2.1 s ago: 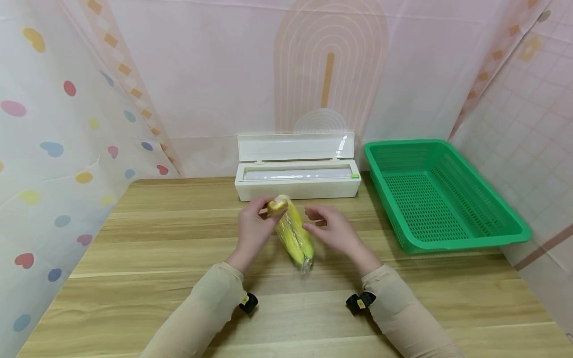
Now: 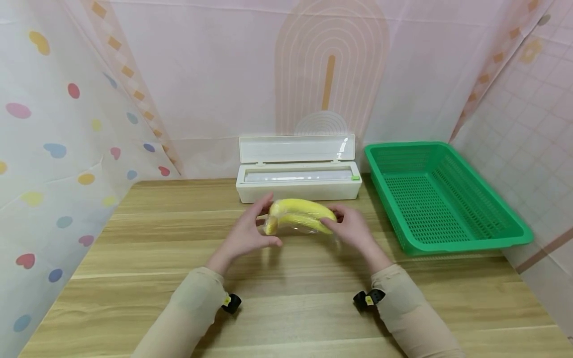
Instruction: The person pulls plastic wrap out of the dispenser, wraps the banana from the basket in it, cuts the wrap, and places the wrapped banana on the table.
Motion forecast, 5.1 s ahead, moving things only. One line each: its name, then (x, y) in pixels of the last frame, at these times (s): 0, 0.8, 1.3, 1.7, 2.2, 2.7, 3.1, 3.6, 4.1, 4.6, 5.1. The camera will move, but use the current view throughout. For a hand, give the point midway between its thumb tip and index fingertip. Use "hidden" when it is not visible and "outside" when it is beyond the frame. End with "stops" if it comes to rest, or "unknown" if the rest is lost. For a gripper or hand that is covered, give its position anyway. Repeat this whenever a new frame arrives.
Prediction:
yellow banana in plastic wrap: (300, 214) (294, 226) (294, 235) (294, 238) stops
left hand: (266, 217) (280, 211) (287, 210) (288, 213) (284, 215) stops
right hand: (309, 214) (301, 207) (290, 209) (287, 212) (296, 215) (302, 209) (301, 205) (293, 208) (291, 211) (289, 209) (288, 207)

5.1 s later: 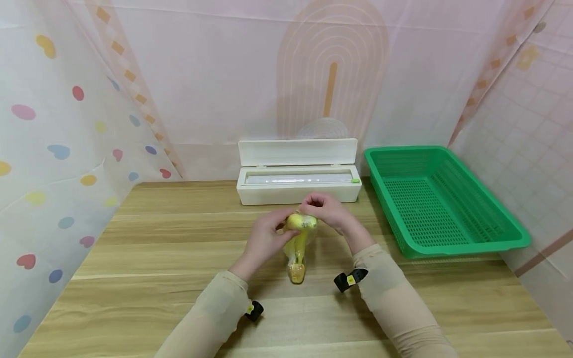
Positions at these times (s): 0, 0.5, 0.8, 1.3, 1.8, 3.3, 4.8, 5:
yellow banana in plastic wrap: (297, 243) (297, 233) (296, 233) (294, 239) (294, 240) (284, 207) (301, 188) (300, 190)
left hand: (287, 221) (276, 216) (275, 215) (279, 219) (279, 220) (252, 203) (257, 209) (255, 212)
right hand: (288, 209) (296, 207) (294, 202) (280, 222) (281, 220) (301, 207) (316, 205) (315, 208)

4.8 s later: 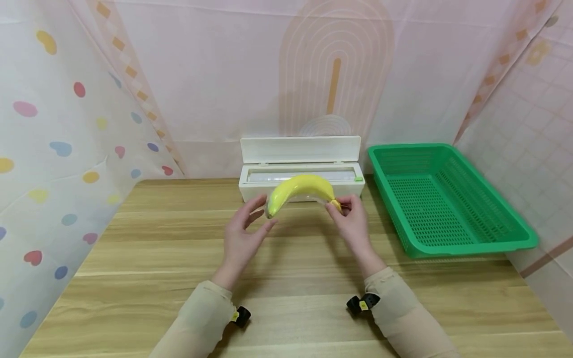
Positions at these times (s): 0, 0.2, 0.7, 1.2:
yellow banana in plastic wrap: (303, 186) (302, 188) (300, 198) (301, 213)
left hand: (258, 208) (257, 210) (256, 215) (260, 229)
right hand: (318, 203) (317, 206) (318, 218) (318, 233)

